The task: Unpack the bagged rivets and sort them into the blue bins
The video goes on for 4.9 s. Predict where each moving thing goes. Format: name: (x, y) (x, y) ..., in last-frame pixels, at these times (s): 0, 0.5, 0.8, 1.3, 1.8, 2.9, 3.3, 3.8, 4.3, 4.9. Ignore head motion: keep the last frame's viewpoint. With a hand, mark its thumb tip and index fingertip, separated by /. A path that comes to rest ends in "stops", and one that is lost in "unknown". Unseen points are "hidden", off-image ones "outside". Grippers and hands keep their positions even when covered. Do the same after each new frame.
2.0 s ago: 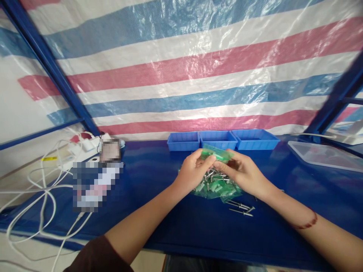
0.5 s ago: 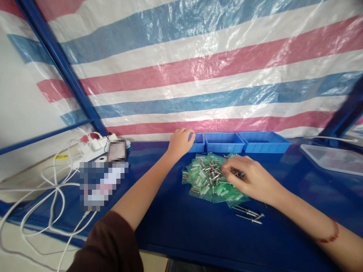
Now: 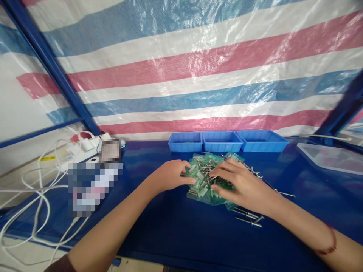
small green bag of rivets: (197, 180) (192, 166) (212, 163) (220, 177) (204, 147) hidden hidden hidden hidden hidden
small green bag of rivets: hidden hidden hidden hidden hidden (193, 151) (219, 168) (206, 150) hidden hidden
left hand: (194, 180)/(192, 169) (191, 163)/(189, 168) (211, 167)/(210, 169) (206, 171)/(218, 172) (197, 144)/(197, 147) (192, 155)/(191, 152) (214, 175)/(221, 169) (200, 145)/(199, 150) (192, 140)/(189, 140) (198, 179)/(197, 172)
right hand: (213, 186)/(209, 180) (212, 179)/(210, 176) (213, 171)/(214, 174) (219, 162)/(218, 162) (225, 155)/(225, 157) (218, 167)/(220, 177) (220, 161)/(220, 171) (222, 163)/(219, 158) (222, 165)/(221, 159) (216, 170)/(215, 169)

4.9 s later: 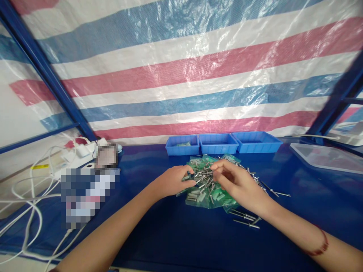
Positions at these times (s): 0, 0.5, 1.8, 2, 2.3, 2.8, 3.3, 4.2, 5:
small green bag of rivets: (185, 181) (194, 173) (211, 168) (190, 135) hidden hidden hidden hidden hidden
small green bag of rivets: hidden hidden hidden (196, 164) (196, 164) (196, 165) (206, 155) (209, 163) hidden
left hand: (196, 183)/(195, 176) (197, 157)/(193, 167) (208, 163)/(208, 165) (188, 135)/(188, 135) (190, 137)/(188, 138) (194, 163)/(190, 164) (201, 156)/(196, 157) (214, 168)/(213, 171) (193, 162)/(191, 160)
right hand: (213, 173)/(212, 172) (205, 181)/(208, 181) (214, 169)/(215, 173) (223, 160)/(219, 158) (220, 164)/(218, 160) (217, 171)/(213, 169) (211, 171)/(212, 166) (213, 170)/(217, 170) (223, 160)/(225, 155)

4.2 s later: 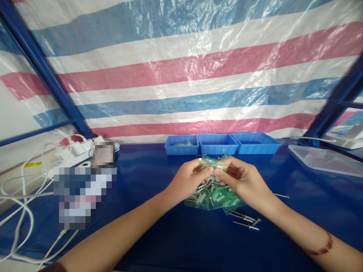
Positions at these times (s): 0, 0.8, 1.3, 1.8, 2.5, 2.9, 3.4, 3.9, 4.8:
small green bag of rivets: hidden (194, 167) (187, 157) (216, 163) (213, 162) (186, 134) hidden hidden hidden
small green bag of rivets: hidden (210, 163) (210, 163) (210, 163) (210, 163) (210, 163) (214, 162) (214, 153) (216, 160)
left hand: (215, 169)/(214, 172) (192, 163)/(191, 161) (184, 156)/(187, 154) (208, 156)/(211, 165) (219, 168)/(216, 172) (187, 136)/(184, 132) (210, 159)/(204, 165) (209, 151)/(203, 154) (222, 161)/(222, 164)
right hand: (214, 171)/(218, 171) (224, 161)/(225, 156) (219, 167)/(219, 167) (218, 168)/(223, 172) (216, 171)/(223, 174) (227, 159)/(227, 154) (231, 161)/(227, 162) (222, 162)/(223, 158) (222, 165)/(227, 166)

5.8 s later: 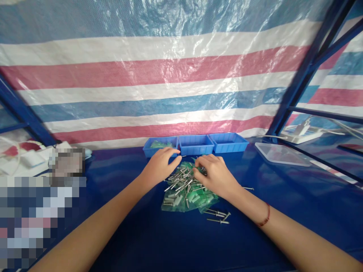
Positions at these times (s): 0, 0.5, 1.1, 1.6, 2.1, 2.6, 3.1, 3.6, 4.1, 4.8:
small green bag of rivets: (188, 168) (190, 159) (194, 165) (187, 156) hidden hidden hidden hidden hidden hidden
small green bag of rivets: (172, 202) (172, 202) (172, 202) (172, 202) (172, 202) (176, 195) (176, 174) (182, 176) (182, 172) hidden
left hand: (180, 157)/(180, 152) (196, 164)/(193, 167) (195, 159)/(196, 161) (183, 151)/(182, 157) (158, 145)/(155, 143) (172, 202)/(173, 199) (172, 174)/(175, 173) (177, 171)/(182, 185) (184, 178)/(185, 180) (167, 140)/(165, 134)
right hand: (197, 169)/(197, 170) (195, 167)/(195, 159) (207, 161)/(199, 162) (200, 157)/(202, 161) (202, 164)/(202, 166) (188, 195)/(187, 199) (185, 182)/(184, 168) (194, 178)/(185, 179) (186, 178)/(190, 183) (198, 174)/(193, 173)

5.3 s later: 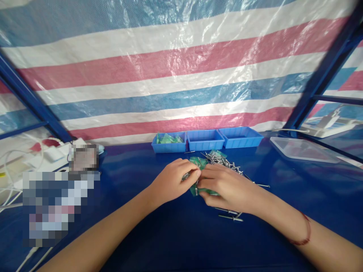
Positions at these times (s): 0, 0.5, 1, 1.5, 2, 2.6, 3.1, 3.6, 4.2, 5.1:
small green bag of rivets: (198, 185) (201, 165) (202, 161) (198, 159) (170, 126) hidden hidden hidden hidden hidden
small green bag of rivets: hidden hidden hidden hidden hidden hidden (204, 183) (198, 166) (197, 165) hidden
left hand: (198, 173)/(200, 177) (201, 172)/(199, 171) (195, 162)/(196, 152) (199, 165)/(200, 163) (171, 130)/(167, 125) (178, 143)/(178, 138) (211, 202)/(208, 177) (199, 172)/(198, 177) (198, 165)/(197, 164) (167, 134)/(164, 131)
right hand: (203, 191)/(205, 196) (207, 158)/(205, 165) (210, 164)/(208, 161) (203, 164)/(199, 156) (212, 155)/(211, 150) (222, 184)/(218, 188) (207, 183)/(210, 188) (202, 170)/(199, 171) (210, 167)/(202, 161) (222, 167)/(224, 170)

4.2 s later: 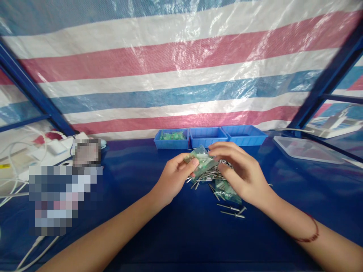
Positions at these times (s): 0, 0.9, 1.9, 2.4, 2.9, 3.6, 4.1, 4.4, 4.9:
small green bag of rivets: (228, 193) (228, 193) (216, 168) (208, 163) (205, 158) hidden hidden hidden hidden
loose silver rivet: hidden (216, 192) (216, 192) (216, 192) (216, 192) (216, 192) (206, 197) (214, 201) (224, 227)
left hand: (202, 161)/(201, 161) (170, 130)/(167, 127) (214, 173)/(210, 173) (199, 150)/(209, 161) (205, 161)/(203, 162) (181, 132)/(178, 126) (200, 156)/(199, 153) (197, 147)/(198, 148) (197, 145)/(195, 142)
right hand: (215, 164)/(207, 157) (226, 164)/(228, 167) (217, 168)/(213, 163) (221, 162)/(210, 162) (209, 162)/(209, 168) (241, 221)/(237, 172) (210, 186)/(204, 167) (211, 182)/(210, 170) (199, 154)/(199, 161)

